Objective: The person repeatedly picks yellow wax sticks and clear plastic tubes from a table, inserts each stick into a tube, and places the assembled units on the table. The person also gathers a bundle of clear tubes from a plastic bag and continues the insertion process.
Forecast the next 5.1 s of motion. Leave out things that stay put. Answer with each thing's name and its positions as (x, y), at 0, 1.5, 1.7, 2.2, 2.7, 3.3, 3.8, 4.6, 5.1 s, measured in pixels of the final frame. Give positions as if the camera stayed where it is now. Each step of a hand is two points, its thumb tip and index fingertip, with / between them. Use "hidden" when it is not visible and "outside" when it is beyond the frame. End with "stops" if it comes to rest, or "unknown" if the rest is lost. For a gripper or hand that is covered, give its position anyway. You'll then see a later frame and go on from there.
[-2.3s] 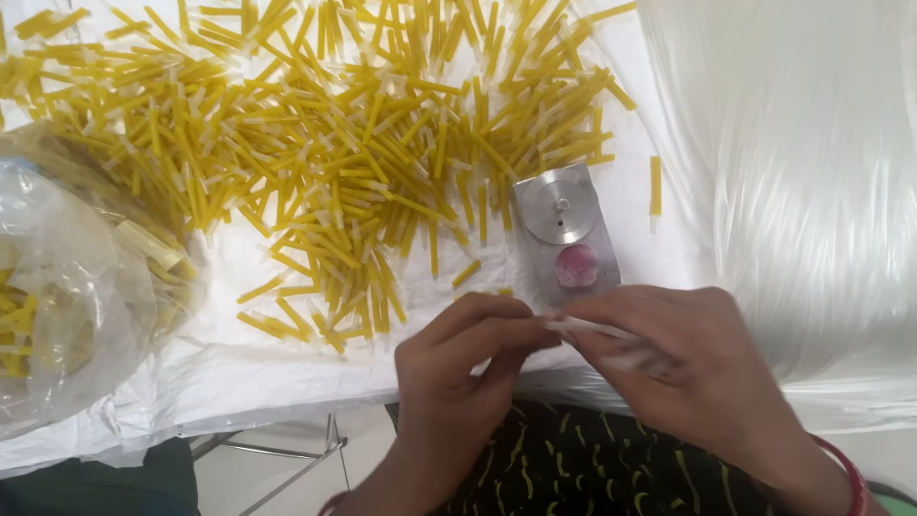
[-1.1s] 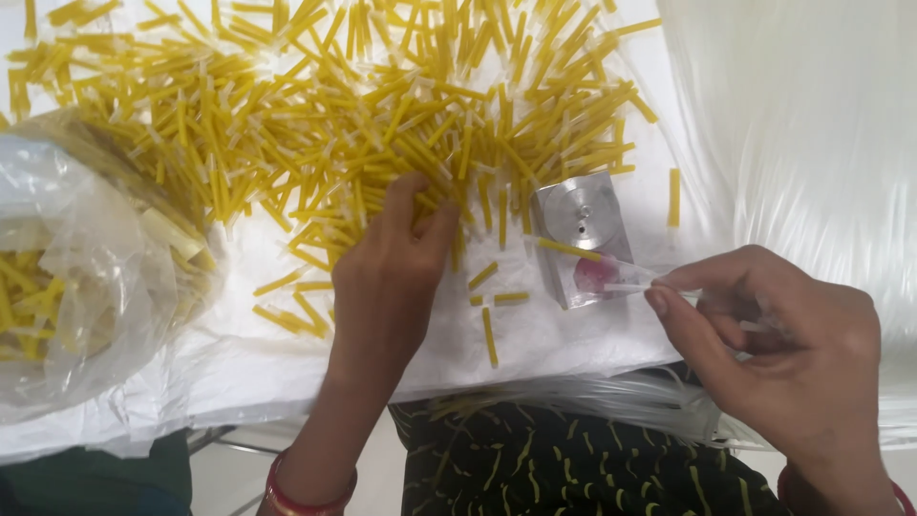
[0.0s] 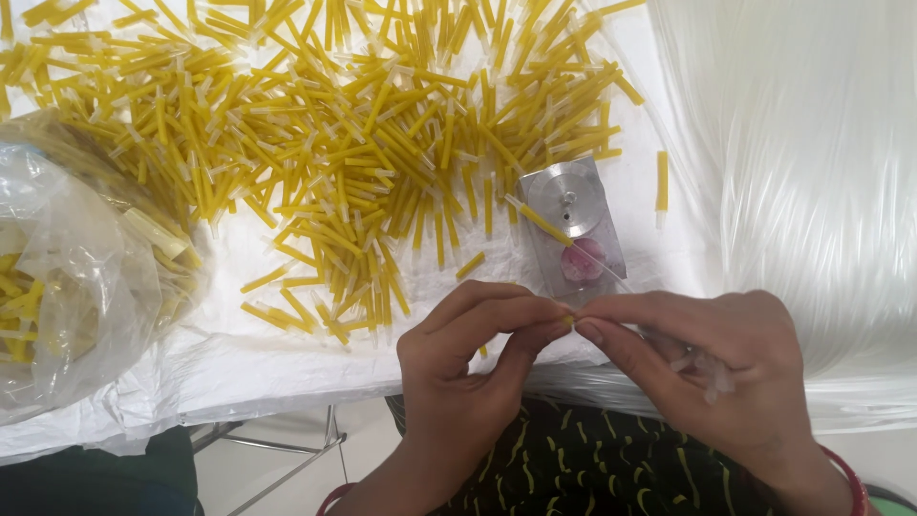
small bunch of clear tubes: (673, 348) (709, 293) (646, 286) (671, 333) (649, 348) (662, 332) (702, 352) (694, 310) (696, 336)
left hand: (552, 323)/(549, 302) (447, 229)/(460, 205) (467, 291)/(505, 251) (556, 333)/(551, 308) (543, 326)/(550, 305) (542, 370)/(563, 350) (545, 347)/(553, 329) (530, 324)/(545, 292) (559, 324)/(558, 304)
right hand: (589, 328)/(591, 305) (684, 299)/(692, 283) (617, 302)/(642, 286) (594, 324)/(592, 297) (588, 330)/(582, 307) (637, 342)/(620, 348) (620, 361)/(602, 332) (634, 296)/(630, 271) (613, 311)/(618, 280)

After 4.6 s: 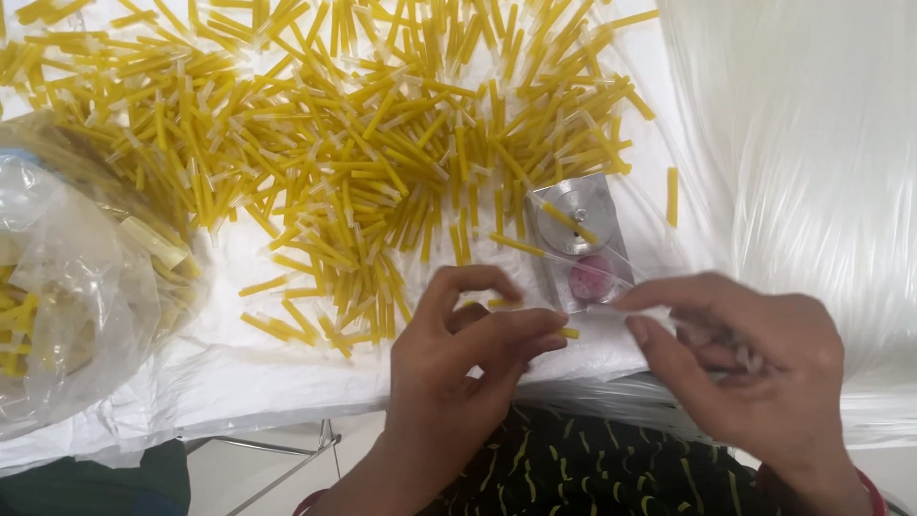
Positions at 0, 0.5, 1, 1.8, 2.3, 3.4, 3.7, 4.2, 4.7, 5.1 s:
small bunch of clear tubes: (702, 333) (705, 360) (665, 350) (686, 383) (683, 304) (693, 361) (673, 343) (667, 359) (636, 423) (671, 304)
left hand: (535, 344)/(552, 313) (565, 343)/(564, 324) (549, 341)/(563, 326) (569, 390)/(574, 362) (465, 270)/(478, 248) (564, 328)/(558, 311) (546, 330)/(561, 310) (561, 345)/(583, 332) (572, 407)/(594, 387) (385, 302)/(391, 278)
right hand: (641, 316)/(637, 291) (620, 331)/(625, 301) (595, 341)/(590, 315) (618, 401)/(603, 372) (654, 310)/(650, 286) (606, 325)/(613, 299) (592, 334)/(587, 316) (597, 346)/(581, 331) (608, 420)/(570, 370) (755, 340)/(749, 289)

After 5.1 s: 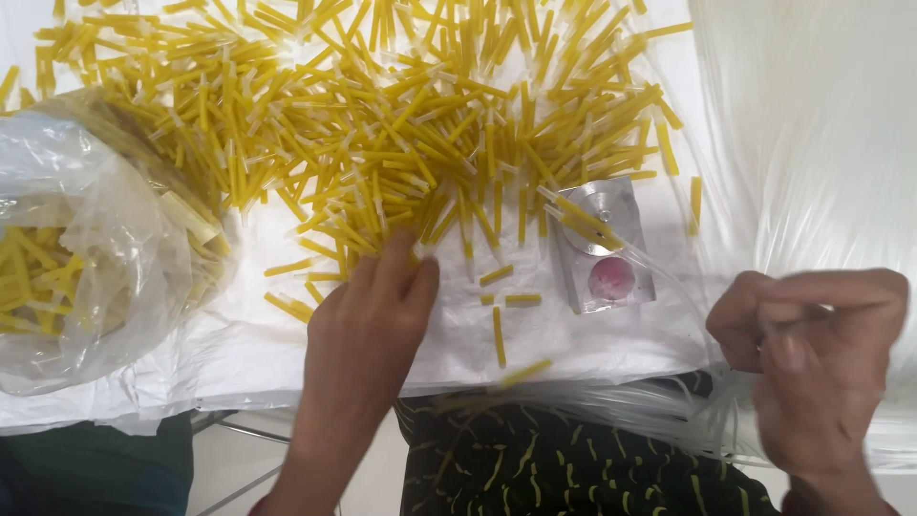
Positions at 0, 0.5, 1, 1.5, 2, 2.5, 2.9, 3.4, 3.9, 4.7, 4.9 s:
small bunch of clear tubes: (702, 308) (709, 307) (712, 333) (729, 368) (677, 377) (665, 363) (650, 395) (746, 305) (730, 328) (690, 346) (691, 331)
yellow stick: hidden hidden (587, 309) (592, 340) hidden hidden hidden hidden hidden hidden hidden
yellow stick: hidden hidden hidden hidden hidden hidden hidden hidden (596, 299) (613, 311) (611, 320)
left hand: (412, 289)/(420, 266) (502, 320)/(515, 305) (545, 356)/(593, 314) (584, 345)/(583, 326) (572, 347)/(593, 329) (579, 349)/(593, 329) (593, 377)/(603, 353) (490, 210)/(479, 207) (588, 304)/(587, 282) (592, 320)/(602, 303) (583, 328)/(601, 315)
right hand: (790, 347)/(783, 297) (667, 291)/(679, 279) (677, 326)/(677, 308) (646, 350)/(652, 327) (612, 355)/(616, 329) (620, 348)/(603, 349) (615, 407)/(596, 362) (720, 287)/(728, 261) (661, 307)/(669, 284) (627, 322)/(624, 300) (631, 329)/(610, 320)

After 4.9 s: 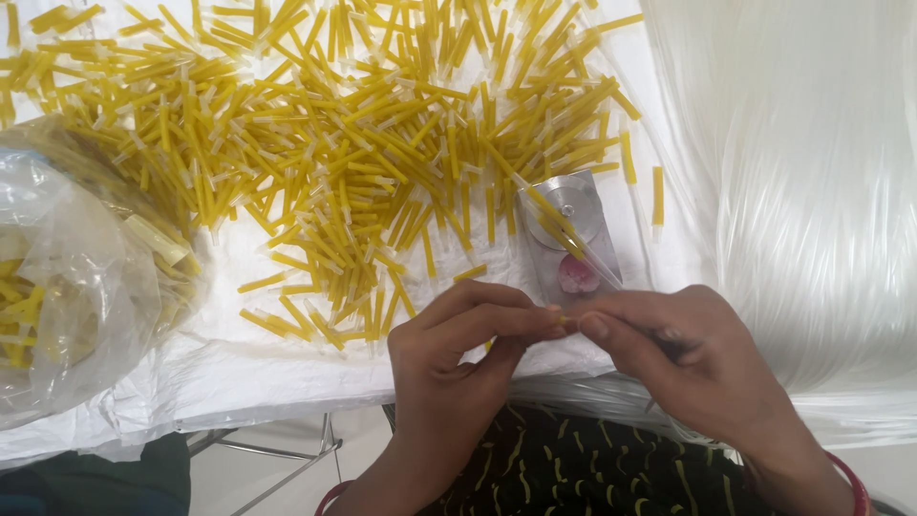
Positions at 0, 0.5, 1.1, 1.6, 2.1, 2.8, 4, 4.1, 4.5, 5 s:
small bunch of clear tubes: (645, 322) (624, 314) (626, 288) (641, 317) (622, 306) (617, 295) (615, 306) (609, 300) (611, 297) (618, 312)
left hand: (537, 328)/(550, 314) (579, 409)/(583, 345) (449, 274)/(447, 263) (529, 317)/(528, 296) (528, 325)/(539, 311) (540, 391)/(561, 359) (543, 333)/(542, 314) (542, 328)/(539, 311) (538, 338)/(554, 327) (447, 391)/(444, 342)
right hand: (587, 325)/(568, 317) (622, 386)/(589, 323) (609, 282)/(614, 262) (601, 309)/(605, 270) (571, 323)/(568, 297) (575, 387)/(558, 313) (585, 326)/(586, 299) (584, 327)/(584, 299) (583, 338)/(569, 321) (581, 392)/(621, 307)

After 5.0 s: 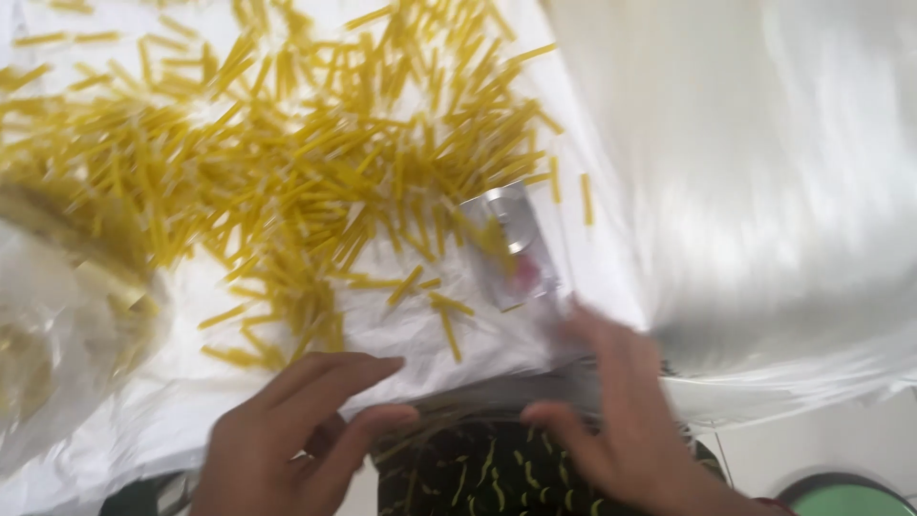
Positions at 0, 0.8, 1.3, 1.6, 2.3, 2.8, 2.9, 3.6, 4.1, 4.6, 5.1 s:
large bundle of clear tubes: hidden outside outside outside outside (818, 274) (835, 292) (837, 465) outside (608, 333) (672, 367)
left hand: (404, 420)/(399, 372) (791, 350)/(781, 296) outside outside outside (865, 92)/(800, 116) (815, 80)/(742, 111) (909, 446)/(798, 278) outside/(903, 352) (642, 267)/(634, 286) (710, 372)/(696, 385)
right hand: (533, 409)/(561, 324) outside outside outside outside outside outside outside (883, 412)/outside (631, 412)/(667, 328) (773, 446)/(775, 345)

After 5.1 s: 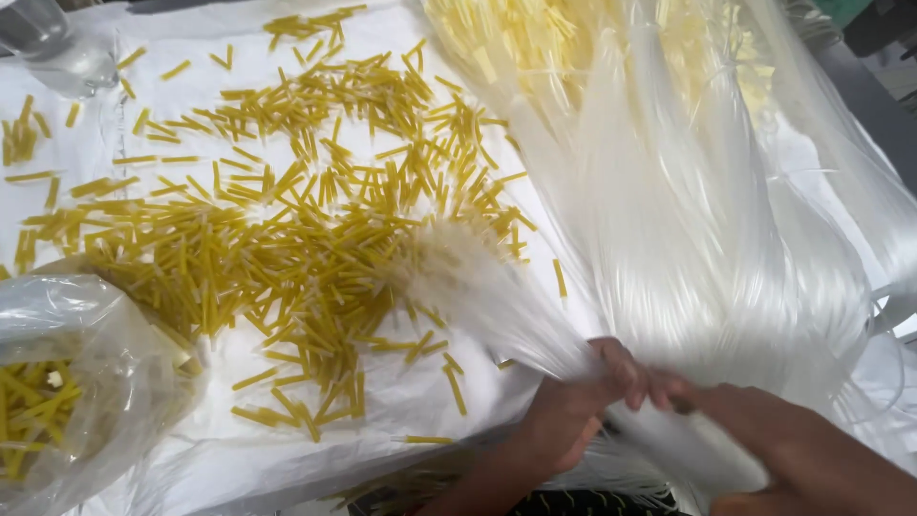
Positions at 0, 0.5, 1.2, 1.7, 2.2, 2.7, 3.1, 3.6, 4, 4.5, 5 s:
large bundle of clear tubes: (616, 394) (605, 394) (558, 430) (566, 435) (549, 411) (550, 417) (642, 441) (593, 438) (532, 473) (538, 476) (528, 453)
left hand: (632, 375)/(628, 392) (633, 443)/(612, 420) (609, 443)/(577, 432) (606, 449)/(594, 407) (535, 379)/(538, 398) (587, 420)/(580, 437) (706, 474)/(687, 476) (566, 420)/(607, 407) (551, 436)/(553, 455) (579, 476)/(569, 431) (569, 440)/(546, 434)
right hand: (707, 463)/(695, 380) (607, 477)/(607, 384) (575, 274)/(537, 142) (528, 379)/(438, 295) (607, 496)/(603, 444) outside/(700, 437) outside (605, 509)/(595, 508) (636, 407)/(593, 345) (509, 397)/(424, 270) (552, 412)/(535, 397)

